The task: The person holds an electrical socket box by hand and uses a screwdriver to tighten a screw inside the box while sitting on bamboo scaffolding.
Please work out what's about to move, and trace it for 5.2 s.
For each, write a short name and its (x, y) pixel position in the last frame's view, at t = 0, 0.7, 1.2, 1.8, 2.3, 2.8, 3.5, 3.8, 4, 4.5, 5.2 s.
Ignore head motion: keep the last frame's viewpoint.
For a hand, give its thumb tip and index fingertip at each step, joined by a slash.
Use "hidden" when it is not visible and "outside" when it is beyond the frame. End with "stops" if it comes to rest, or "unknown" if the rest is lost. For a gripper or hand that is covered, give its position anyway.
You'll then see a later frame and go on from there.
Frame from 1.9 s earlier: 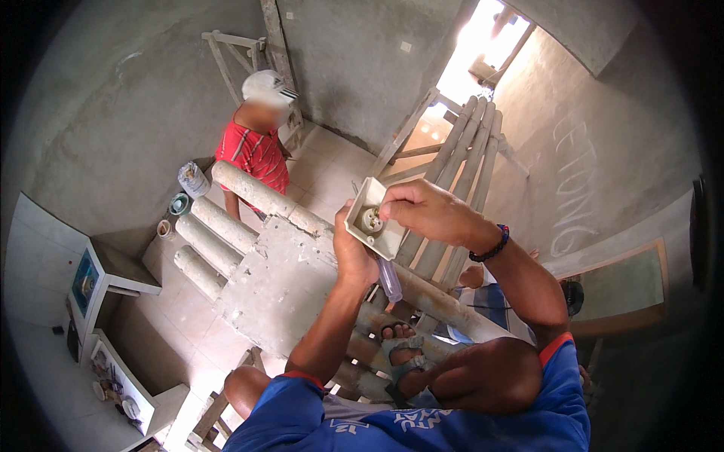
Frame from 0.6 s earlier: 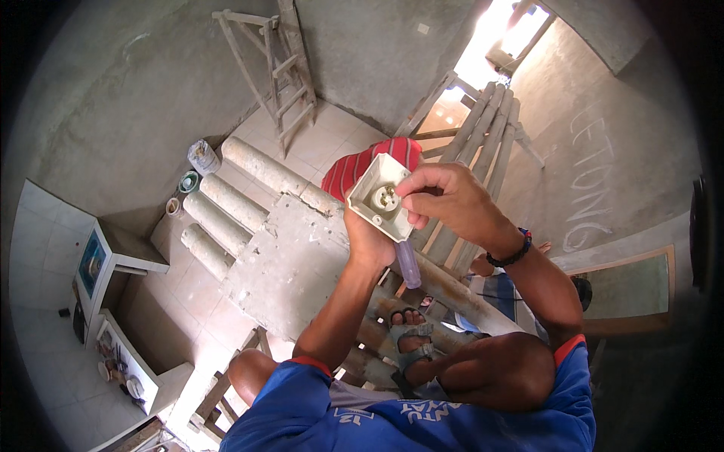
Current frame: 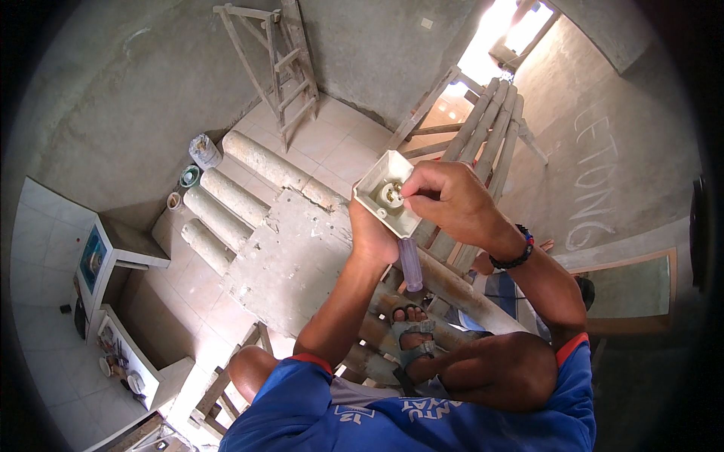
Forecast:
cream plastic electrical socket box: (388, 194) (394, 195) (393, 193) (390, 193) (392, 193) (390, 192) (392, 193) (390, 193) (391, 193) (392, 195) (362, 184)
screwdriver with clear purple and red handle: (408, 258) (408, 253) (403, 250) (406, 250) (404, 251) (404, 250) (404, 250) (405, 251) (405, 252) (408, 256) (394, 247)
left hand: (368, 176)/(399, 167) (375, 178)/(394, 174) (371, 177)/(386, 176) (365, 178)/(384, 173) (370, 178)/(385, 173) (367, 178)/(383, 173) (368, 179)/(384, 171) (368, 179)/(385, 173) (369, 179)/(385, 172) (369, 179)/(387, 173) (341, 173)/(365, 163)
right hand: (408, 202)/(407, 198) (410, 198)/(409, 195) (407, 199)/(403, 178) (405, 204)/(406, 197) (407, 207)/(407, 200) stops

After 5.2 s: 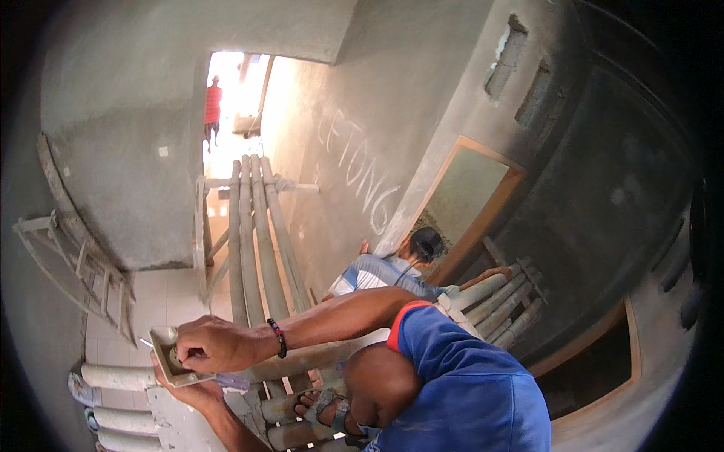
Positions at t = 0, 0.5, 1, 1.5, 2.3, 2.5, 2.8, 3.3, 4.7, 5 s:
cream plastic electrical socket box: (171, 358) (171, 360) (191, 355) (195, 352) (184, 353) (179, 355) (174, 357) (177, 361) (175, 361) (171, 364)
screwdriver with clear purple and red handle: (228, 382) (229, 391) (227, 393) (230, 392) (219, 392) stops
left hand: (152, 362)/(161, 342) (152, 363)/(162, 341) (165, 349)/(176, 337) (168, 341)/(184, 331) (160, 351)/(170, 337) (159, 357)/(166, 342) (155, 361)/(164, 345) (159, 366)/(163, 347) (158, 368)/(163, 348) (157, 373)/(161, 351)
right hand: (189, 364)/(191, 359) (190, 369)/(190, 362) (203, 358)/(192, 357) (208, 352)/(197, 351) (195, 356)/(190, 350) (194, 358)/(192, 353) (194, 359)/(192, 354) (191, 359)/(201, 365) (192, 366)/(195, 365) (187, 364)/(198, 371)

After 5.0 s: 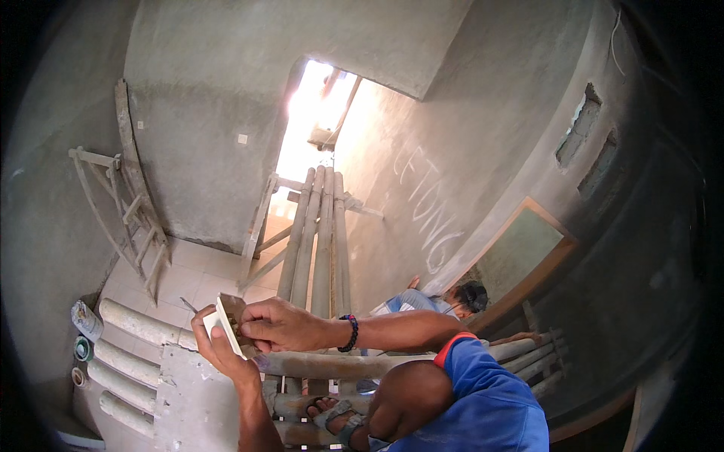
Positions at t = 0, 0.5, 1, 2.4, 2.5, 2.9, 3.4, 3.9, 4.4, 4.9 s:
cream plastic electrical socket box: (226, 324) (230, 322) (232, 324) (231, 322) (231, 323) (232, 324) (230, 325) (224, 320) (213, 320) (176, 325)
screwdriver with clear purple and red handle: (261, 362) (262, 360) (262, 359) (260, 357) (260, 357) (262, 358) (265, 359) (267, 360) (261, 354) (234, 293)
left hand: (212, 327)/(218, 311) (212, 324)/(218, 307) (218, 329)/(217, 311) (216, 326)/(212, 309) (216, 325)/(212, 309) (220, 329)/(212, 310) (221, 324)/(217, 304) (190, 320)/(208, 300) (180, 323)/(195, 301) (148, 331)/(159, 301)
right hand: (244, 329)/(249, 339) (247, 325)/(246, 334) (244, 323)/(251, 337) (248, 325)/(248, 334) (248, 325)/(248, 334) (247, 328)/(248, 338) (252, 332)/(254, 343) (259, 293)/(253, 302) (250, 353)/(238, 337) (269, 319)/(254, 293)

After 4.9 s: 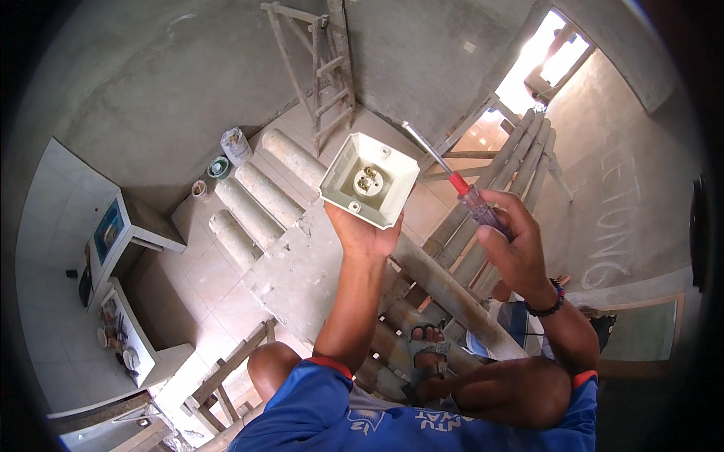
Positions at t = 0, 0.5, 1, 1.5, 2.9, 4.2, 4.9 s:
cream plastic electrical socket box: (369, 181) (367, 180) (366, 180) (372, 181) (381, 184) (374, 183) (385, 183)
screwdriver with clear purple and red handle: (459, 184) (441, 207) (440, 207) (450, 201) (460, 208) (452, 205) (458, 212)
right hand: (482, 233)/(479, 197) (478, 247)/(474, 213) (479, 242)/(473, 210) (490, 234)/(483, 201) (492, 245)/(497, 215) (491, 230)/(492, 220) (490, 244)/(497, 226)

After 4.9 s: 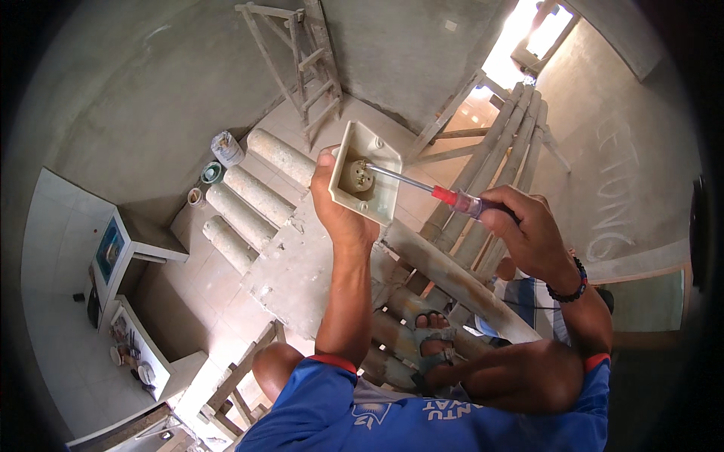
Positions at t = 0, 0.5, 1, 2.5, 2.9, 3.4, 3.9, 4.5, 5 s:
cream plastic electrical socket box: (363, 174) (368, 174) (367, 174) (363, 173) (366, 173) (368, 172) (360, 176) (339, 171) (353, 173)
screwdriver with clear purple and red handle: (445, 195) (449, 193) (448, 196) (448, 207) (449, 206) (450, 204) (441, 212) (435, 203) (423, 202)
left hand: (319, 157)/(347, 147) (322, 156)/(353, 146) (320, 157)/(351, 147) (316, 157)/(346, 146) (317, 155)/(350, 142) (322, 153)/(354, 141) (316, 156)/(345, 148) (310, 156)/(324, 143) (332, 153)/(348, 147)
right hand: (482, 228)/(488, 207) (481, 228)/(487, 202) (484, 216)/(483, 204) (483, 230)/(484, 205) (483, 233)/(484, 204) (482, 228)/(483, 204) (475, 234)/(475, 215) (459, 228)/(465, 212) (443, 228)/(447, 216)

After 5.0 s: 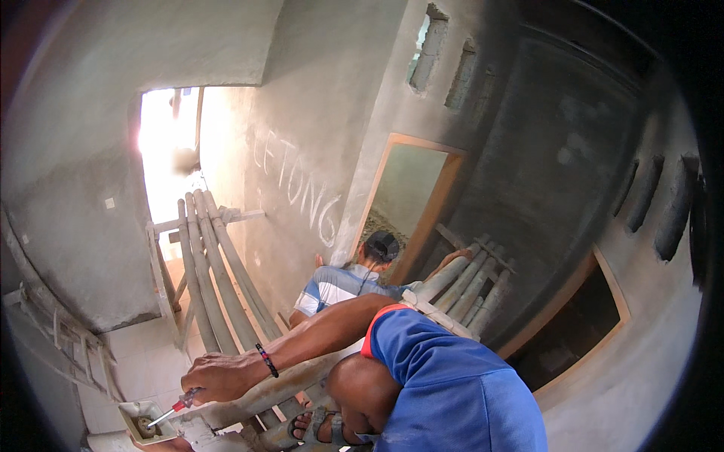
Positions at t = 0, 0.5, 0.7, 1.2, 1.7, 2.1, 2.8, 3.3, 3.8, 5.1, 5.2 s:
cream plastic electrical socket box: (146, 423) (156, 416) (158, 413) (160, 410) (161, 409) (163, 408) (160, 410) (161, 407) (155, 424) (159, 412) (159, 413)
screwdriver with clear purple and red handle: (179, 406) (188, 403) (191, 401) (192, 397) (192, 396) (194, 397) (194, 397) (195, 391) (190, 398) (190, 392) (191, 391)
left hand: (125, 425)/(126, 410) (137, 417)/(138, 403) (141, 420)/(140, 407) (142, 416)/(145, 400) (141, 415)/(144, 401) (142, 413)/(145, 400) (140, 415)/(142, 401) (142, 416)/(140, 400) (135, 435)/(132, 410) (136, 421)/(142, 406) (136, 421)/(142, 406)
right hand: (203, 405)/(198, 393) (213, 405)/(210, 388) (207, 401)/(211, 393) (208, 398)/(212, 387) (211, 397)/(209, 386) (216, 401)/(208, 386) (213, 401)/(209, 386) (204, 393)/(205, 386) (203, 402)/(200, 387) (200, 394)/(201, 380) (200, 392)/(204, 380)

